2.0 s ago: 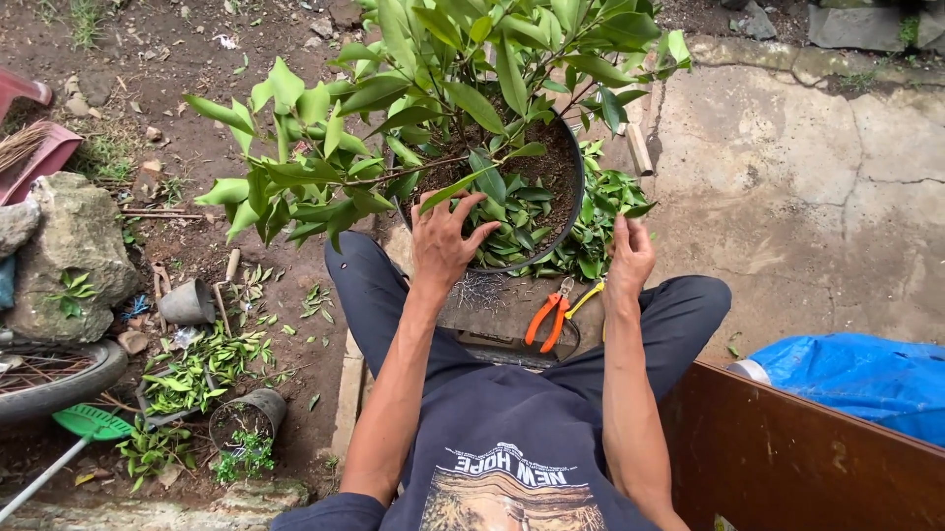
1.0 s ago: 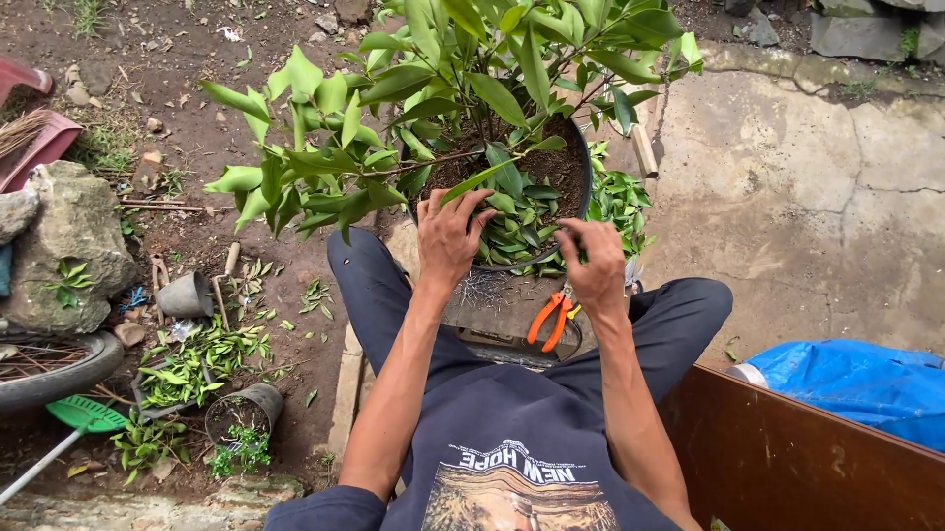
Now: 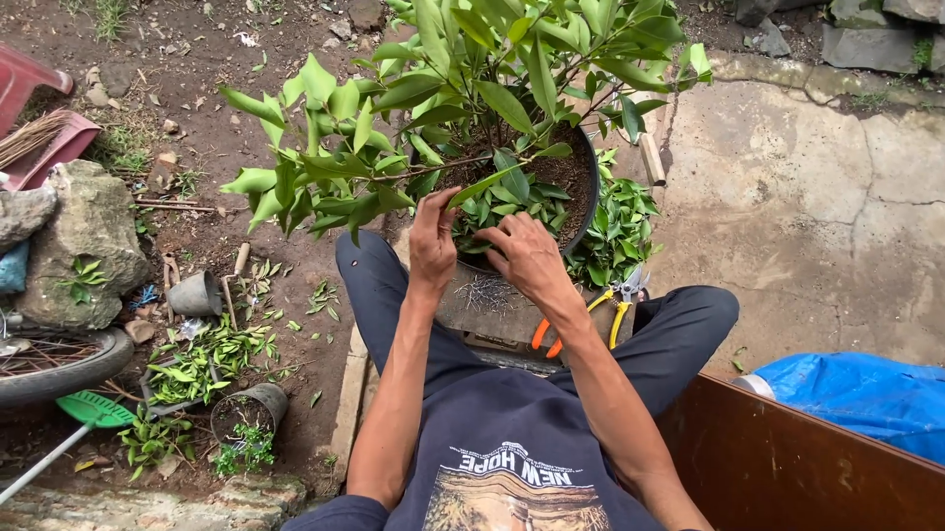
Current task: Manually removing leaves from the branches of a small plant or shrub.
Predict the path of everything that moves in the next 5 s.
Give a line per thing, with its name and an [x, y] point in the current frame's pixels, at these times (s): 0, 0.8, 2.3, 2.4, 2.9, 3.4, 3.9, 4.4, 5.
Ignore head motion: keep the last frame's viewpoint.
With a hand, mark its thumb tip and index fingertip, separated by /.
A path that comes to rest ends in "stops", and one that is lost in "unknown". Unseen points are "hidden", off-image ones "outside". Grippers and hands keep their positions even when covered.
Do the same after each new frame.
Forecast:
left hand: [445, 207]/[458, 187] [457, 236]/[447, 233] [501, 215]/[501, 210] [502, 215]/[503, 210] [501, 216]/[502, 209] [496, 211]/[502, 204] [514, 219]/[512, 211] stops
right hand: [492, 254]/[484, 240] [520, 219]/[519, 206] [607, 220]/[599, 206] [620, 230]/[620, 216] [612, 233]/[615, 229] [578, 213]/[576, 204] [528, 225]/[529, 213] [523, 219]/[529, 205] [521, 218]/[526, 211]

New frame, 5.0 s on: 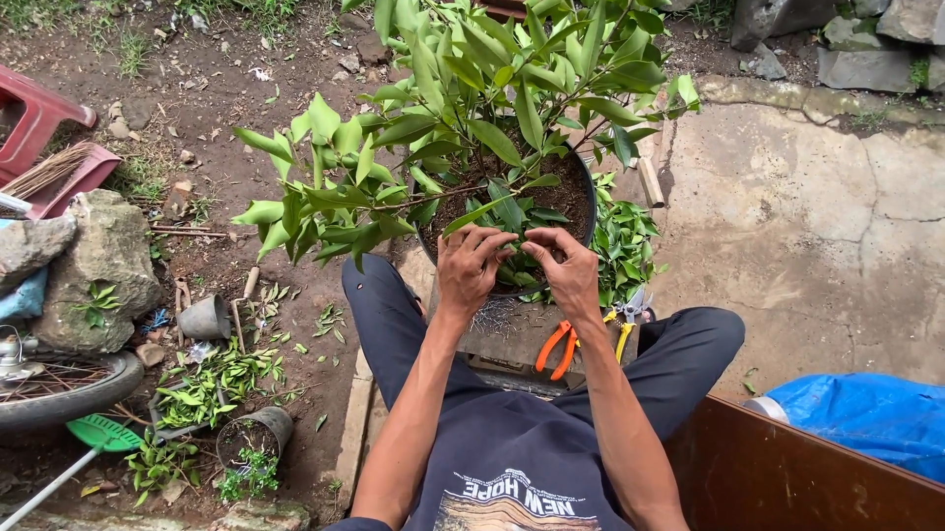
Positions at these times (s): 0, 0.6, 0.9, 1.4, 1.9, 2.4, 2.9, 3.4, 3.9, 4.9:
small green leaf: [520, 243] [517, 243] [519, 248] [636, 262] [631, 266] hidden hidden hidden hidden hidden
left hand: [510, 250]/[513, 240] [513, 247]/[512, 244] [512, 247]/[511, 246] [518, 249]/[512, 235] [518, 249]/[510, 235] [517, 249]/[511, 236] [512, 248]/[508, 242] [515, 249]/[506, 249] [518, 248]/[509, 242] [499, 238]/[485, 216]
right hand: [520, 244]/[524, 237] [520, 244]/[523, 238] [524, 252]/[526, 242] [624, 258]/[633, 248] [619, 245]/[622, 236] [570, 222]/[576, 223] [623, 236]/[624, 230] [630, 251]/[634, 249] [617, 217]/[620, 215] [505, 229]/[527, 227]

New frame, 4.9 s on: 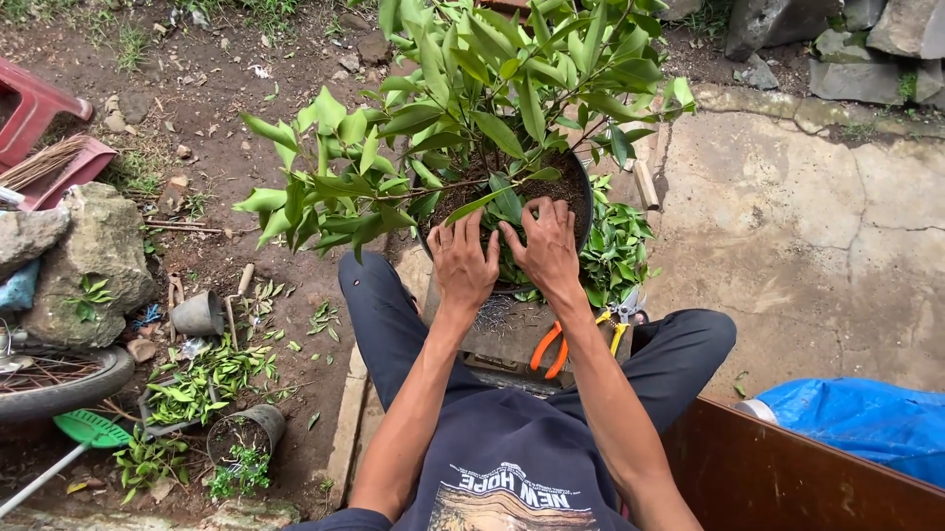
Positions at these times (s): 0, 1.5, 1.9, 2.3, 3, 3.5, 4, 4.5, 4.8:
small green leaf: hidden hidden hidden hidden hidden hidden [502, 228] [511, 230] [609, 244]
left hand: [495, 234]/[482, 213] [465, 239]/[466, 235] [449, 240]/[446, 230] [453, 255]/[443, 242] [457, 249]/[450, 247] [469, 237]/[465, 236] [496, 232]/[490, 218] [502, 237]/[501, 227] [504, 235]/[500, 232]
right hand: [502, 225]/[524, 224] [490, 245]/[488, 234] [486, 244]/[484, 234] [489, 243]/[490, 240] [494, 243]/[496, 238] [506, 227]/[514, 229] [503, 228]/[511, 222] [513, 225]/[515, 223] [598, 226]/[598, 223]

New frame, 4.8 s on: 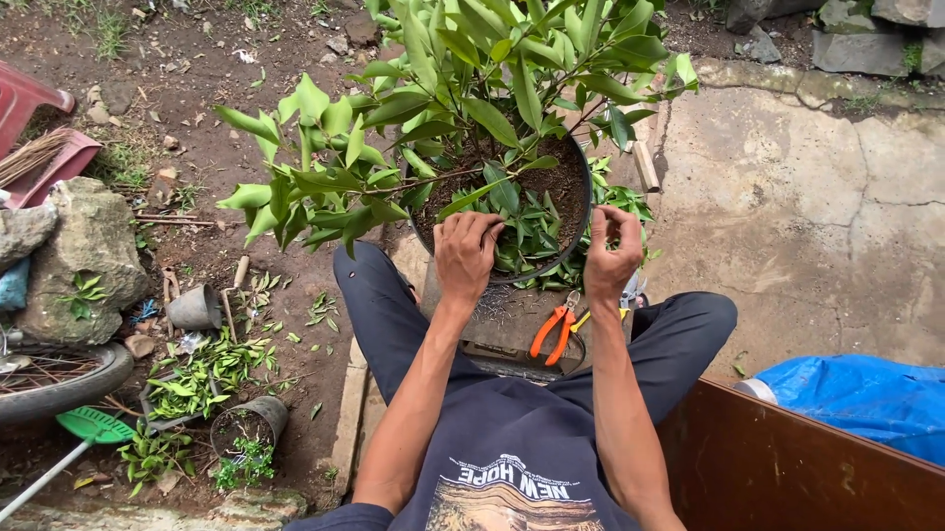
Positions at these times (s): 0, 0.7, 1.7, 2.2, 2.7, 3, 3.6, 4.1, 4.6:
small green leaf: hidden hidden [530, 217] [634, 220] hidden hidden hidden hidden hidden
left hand: [503, 225]/[499, 222] [502, 223]/[500, 224] [500, 221]/[499, 221] [503, 225]/[500, 222] [506, 225]/[500, 224] [508, 226]/[500, 219] [506, 219]/[489, 213] [504, 222]/[485, 209] [498, 220]/[482, 209]
right hand: [599, 213]/[600, 210] [612, 224]/[614, 218] [546, 222]/[542, 220] [641, 230]/[635, 221] [603, 246]/[606, 230] [615, 249]/[620, 230] [518, 206]/[522, 199] [520, 215]/[520, 212] [510, 226]/[499, 214]

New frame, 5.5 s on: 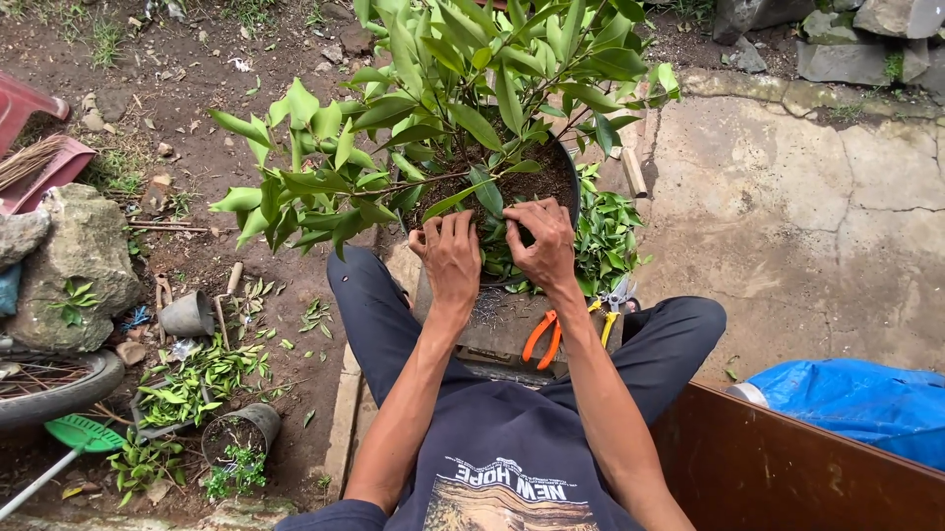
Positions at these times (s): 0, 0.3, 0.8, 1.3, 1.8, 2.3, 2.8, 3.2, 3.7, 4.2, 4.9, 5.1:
small green leaf: hidden hidden hidden hidden hidden hidden [510, 218] [531, 223] [605, 233] hidden hidden hidden
left hand: [471, 228]/[471, 213] [492, 237]/[478, 221] [489, 224]/[485, 217] [500, 229]/[489, 221] [508, 237]/[493, 222] [501, 234]/[496, 219] [500, 233]/[494, 217] [505, 237]/[495, 217] [502, 236]/[495, 220] [500, 234]/[494, 220] [494, 231]/[490, 216] [484, 228]/[488, 216]
right hand: [512, 222]/[505, 216] [508, 216]/[509, 194] [517, 211]/[514, 208] [615, 228]/[620, 227] [603, 231]/[608, 222] [519, 253]/[528, 229] [522, 222]/[528, 213] [532, 222]/[533, 218] [597, 239]/[605, 231] [602, 244]/[608, 236] [518, 244]/[522, 232] [501, 247]/[503, 229]

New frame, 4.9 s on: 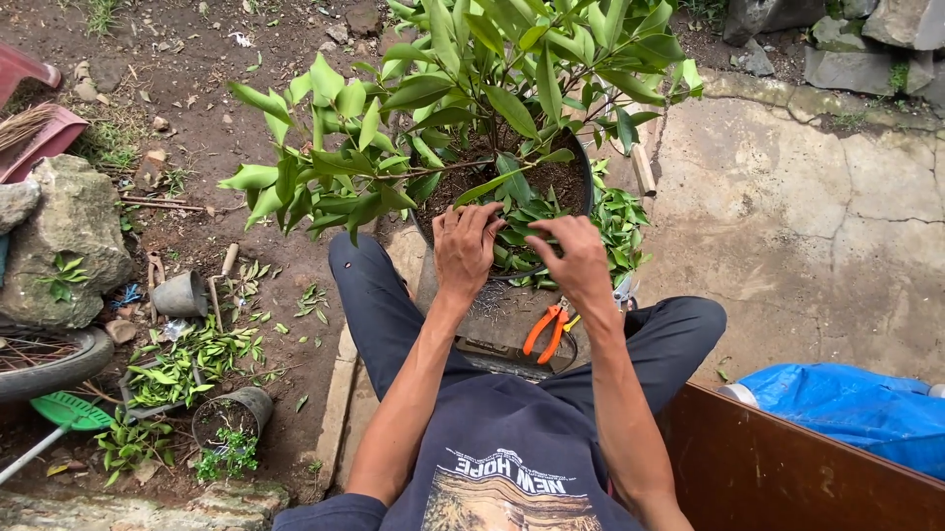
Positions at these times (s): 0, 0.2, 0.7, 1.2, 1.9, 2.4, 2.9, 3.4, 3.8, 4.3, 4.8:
small green leaf: hidden hidden [523, 228] [606, 228] hidden hidden hidden hidden hidden hidden hidden
small green leaf: hidden hidden hidden hidden hidden hidden [514, 219] [519, 221] [547, 226] [620, 268] hidden
left hand: [504, 222]/[501, 208] [494, 218]/[499, 207] [498, 218]/[500, 205] [519, 239]/[509, 230] [516, 235]/[508, 236] [510, 232]/[503, 232] [506, 229]/[503, 229] [504, 227]/[502, 225] [507, 224]/[503, 223] [504, 224]/[500, 224] [496, 223]/[502, 214]
right hand: [528, 237]/[533, 225] [510, 239]/[513, 221] [534, 225]/[534, 221] [608, 226]/[616, 219] [595, 248]/[603, 241] [608, 216]/[605, 209] [525, 222]/[524, 217] [534, 229]/[533, 224] [564, 229]/[565, 222] [606, 263]/[610, 259] [585, 273]/[588, 266]

